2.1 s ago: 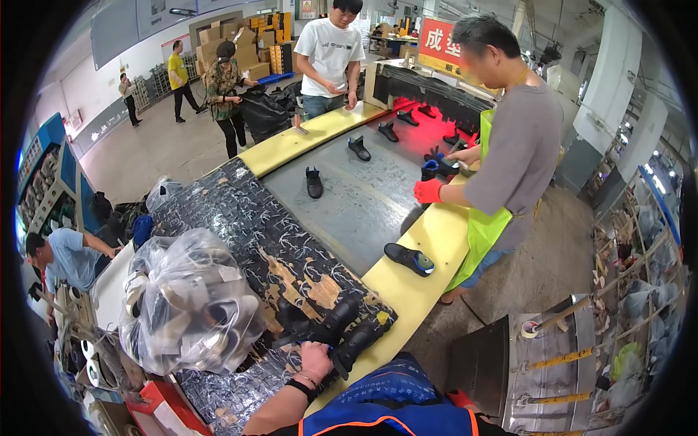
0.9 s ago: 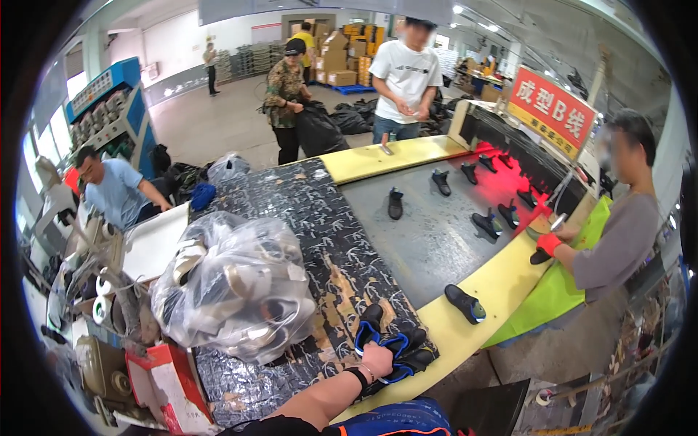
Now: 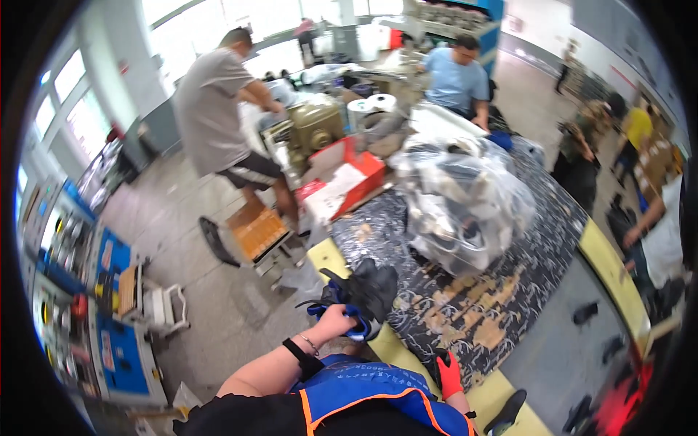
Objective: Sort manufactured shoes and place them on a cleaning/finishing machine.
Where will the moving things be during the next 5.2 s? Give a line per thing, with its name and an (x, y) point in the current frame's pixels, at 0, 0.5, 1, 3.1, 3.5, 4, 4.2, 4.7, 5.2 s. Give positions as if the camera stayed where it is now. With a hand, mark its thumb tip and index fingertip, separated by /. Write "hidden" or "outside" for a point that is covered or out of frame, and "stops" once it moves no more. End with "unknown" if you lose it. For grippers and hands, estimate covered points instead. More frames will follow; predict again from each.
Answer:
bunch of black shoes with blue lining: (358, 296) (224, 320) (182, 304) (149, 180) (156, 164) (206, 101) (233, 78) (277, 63) (299, 74)
left hand: (358, 319)/(355, 317) (224, 310)/(232, 310) (186, 300)/(191, 298) (153, 189)/(152, 194) (156, 173)/(157, 174) (208, 104)/(207, 108) (234, 81)/(234, 85) (276, 69)/(277, 68) (295, 80)/(300, 78)
right hand: (437, 359)/(445, 350) (408, 339)/(409, 331) (324, 312)/(328, 307) (187, 185)/(193, 188) (200, 154)/(205, 157) (225, 167)/(225, 172) (233, 141)/(234, 146) (231, 145)/(232, 147) (203, 138)/(202, 142)

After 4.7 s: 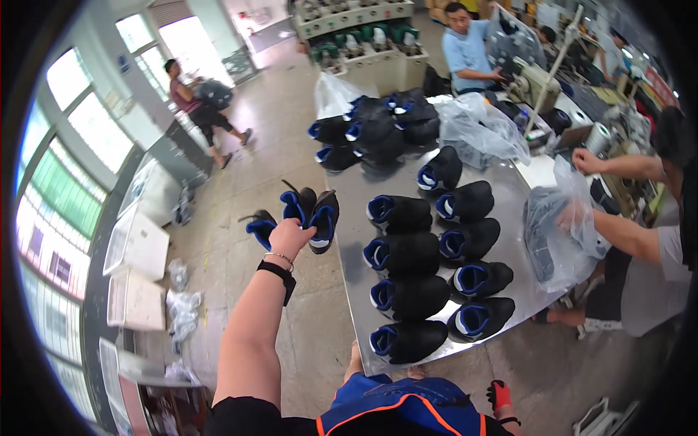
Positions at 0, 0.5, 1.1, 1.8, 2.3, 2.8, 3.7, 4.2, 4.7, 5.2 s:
bunch of black shoes with blue lining: (297, 216) (364, 189) (359, 174) hidden hidden hidden hidden hidden hidden hidden
left hand: (316, 230)/(303, 228) (355, 211)/(355, 199) (384, 214)/(378, 213) (570, 402)/(569, 404) unknown
right hand: (494, 384)/(491, 385) outside (437, 430)/(432, 431) outside outside outside unknown

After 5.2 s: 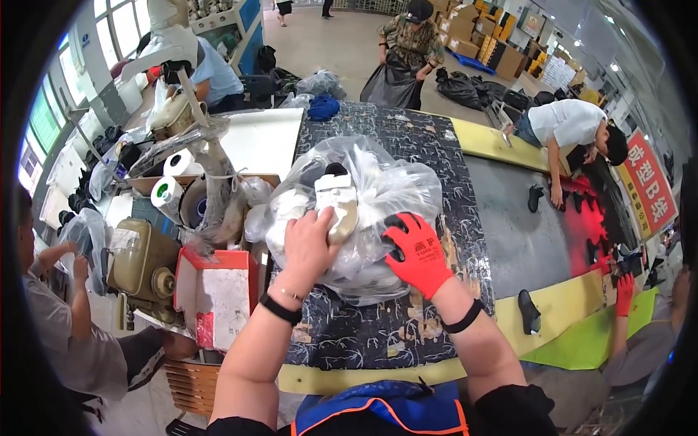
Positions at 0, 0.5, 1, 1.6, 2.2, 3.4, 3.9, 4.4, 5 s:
clear plastic bag of white shoes: (354, 220) (396, 278) (435, 305) (433, 313) (439, 310) (427, 313) (428, 306) (402, 295) (420, 288)
white and gold strap shoe: (336, 204) (385, 294) (401, 337) (379, 333) (347, 344) (251, 421) (233, 412) (274, 402) (324, 383)
white and gold strap shoe: hidden hidden hidden hidden hidden hidden (488, 339) (488, 339) (497, 316)
left hand: (334, 241)/(331, 214) (352, 324)/(344, 304) (403, 338)/(414, 329) (445, 314)/(452, 290) (407, 313)/(402, 300) (236, 407)/(225, 386) (316, 398)/(304, 380) (276, 363)/(272, 343) (347, 357)/(348, 316)
right hand: (391, 254)/(388, 231) (487, 302)/(485, 293) (488, 295)/(493, 269) (492, 321)/(503, 310) (546, 307)/(542, 263) (538, 357)/(548, 332) (490, 361)/(514, 324) (507, 311)/(497, 309) (496, 275)/(499, 258)

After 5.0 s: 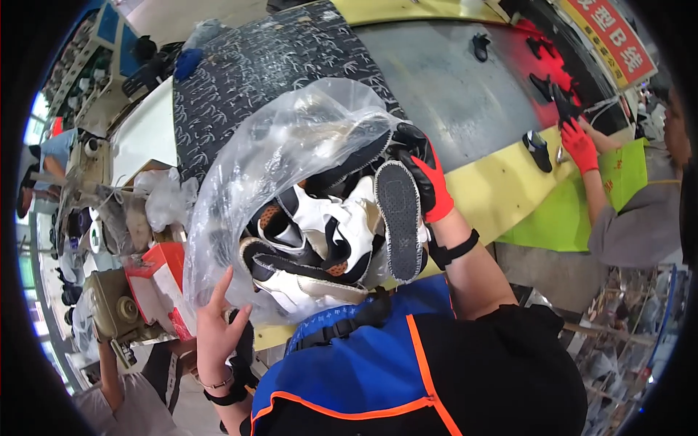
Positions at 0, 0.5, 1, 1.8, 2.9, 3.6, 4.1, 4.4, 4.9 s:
clear plastic bag of white shoes: (305, 202) (306, 214) (305, 216) (313, 225) stops
white and gold strap shoe: (240, 343) (221, 361) (270, 222) (264, 240) stops
white and gold strap shoe: (398, 218) (404, 241) (400, 252) (410, 248) (464, 186) (378, 247) (410, 232) (395, 244) (159, 241)
left hand: (246, 312)/(227, 269) (209, 365)/(186, 324) (340, 281)/(333, 262) (389, 235)/(383, 199) (384, 284)/(386, 236) (350, 266)/(338, 194) (389, 275)/(358, 208) (352, 266)/(335, 196) (191, 281)/(179, 256)
right hand: (402, 153)/(401, 129) (416, 158)/(409, 147) (427, 167)/(416, 166) (426, 256)/(419, 219) (457, 205)/(454, 171) (389, 266)/(398, 207) (420, 271)/(416, 255) (477, 236)/(477, 213) (369, 315)/(367, 278)

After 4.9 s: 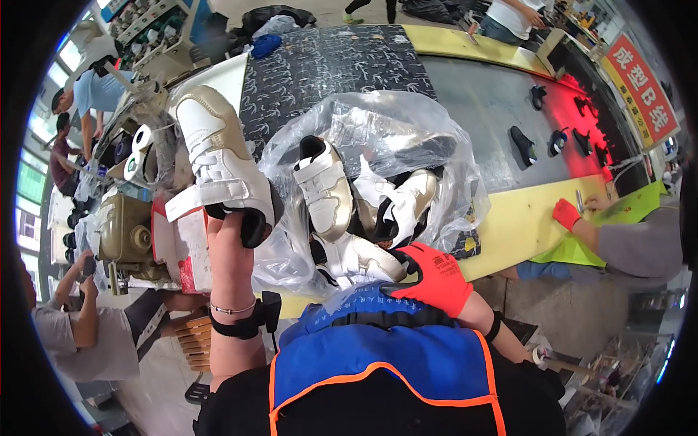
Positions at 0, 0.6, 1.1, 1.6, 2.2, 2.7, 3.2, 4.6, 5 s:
clear plastic bag of white shoes: (371, 191) (371, 191) (371, 191) (342, 150) (335, 149) (349, 162) (342, 160) stops
white and gold strap shoe: (224, 163) (363, 194) (323, 190) (295, 137) (230, 160) (248, 196) (265, 223) (303, 159) (283, 143)
white and gold strap shoe: (409, 205) (412, 208) (418, 172) (392, 89) (384, 101) stops
white and gold strap shoe: hidden hidden (355, 194) (355, 194) (355, 194) (355, 194) (355, 194) (380, 181) (342, 124)
left hand: (239, 210)/(235, 185) (355, 235)/(367, 209) (332, 206)/(323, 178) (310, 153)/(293, 131) (249, 172)/(276, 165) (266, 220)/(273, 201) (280, 238)/(293, 234) (317, 172)/(344, 171) (283, 150)/(315, 137)
right hand: (394, 288)/(400, 252) (413, 227)/(439, 195) (421, 198)/(443, 167) (399, 118)/(413, 92) (402, 128)/(420, 102) (336, 142)/(337, 131) (274, 198)/(274, 172) (379, 236)/(391, 207) (380, 194)/(375, 174)

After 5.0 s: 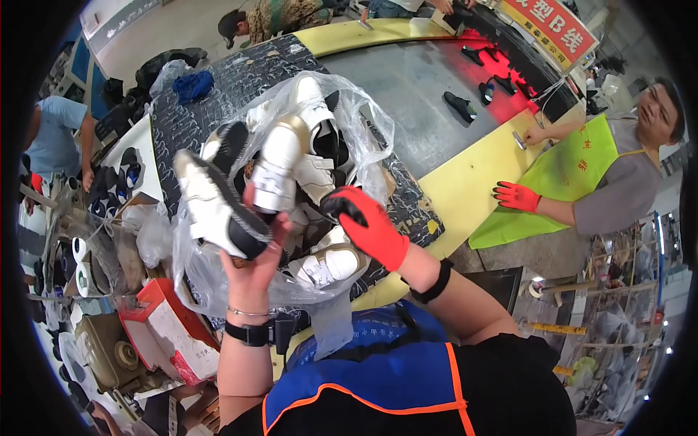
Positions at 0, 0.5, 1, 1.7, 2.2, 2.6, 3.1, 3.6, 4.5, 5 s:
clear plastic bag of white shoes: (286, 196) (286, 196) (301, 196) (303, 192) (296, 190) (296, 190) (296, 190) (286, 172) (267, 177) (267, 175)
white and gold strap shoe: (220, 207) (198, 219) (225, 285) (235, 274) (234, 277) (228, 249) (246, 238) (193, 170) (133, 189) (141, 197)
white and gold strap shoe: (278, 166) (262, 150) (244, 233) (258, 222) stops
white and gold strap shoe: (327, 265) (327, 265) (327, 265) (352, 222) (333, 245) stops
left hand: (223, 215)/(250, 187) (210, 208)/(232, 178) (272, 291)/(282, 271) (268, 277)/(277, 260) (252, 282)/(269, 269) (249, 252)/(271, 237) (281, 240)/(290, 229) (194, 182)/(219, 159) (143, 197)/(149, 158) (153, 193)/(161, 167)
right hand: (340, 220)/(328, 202) (390, 184)/(392, 154) (370, 250)/(356, 228) (382, 189)/(371, 171) (334, 192)/(330, 165) (295, 196)/(277, 172) (309, 189)/(301, 171) (267, 108)/(242, 90) (259, 136)/(239, 127) (279, 108)/(275, 102)

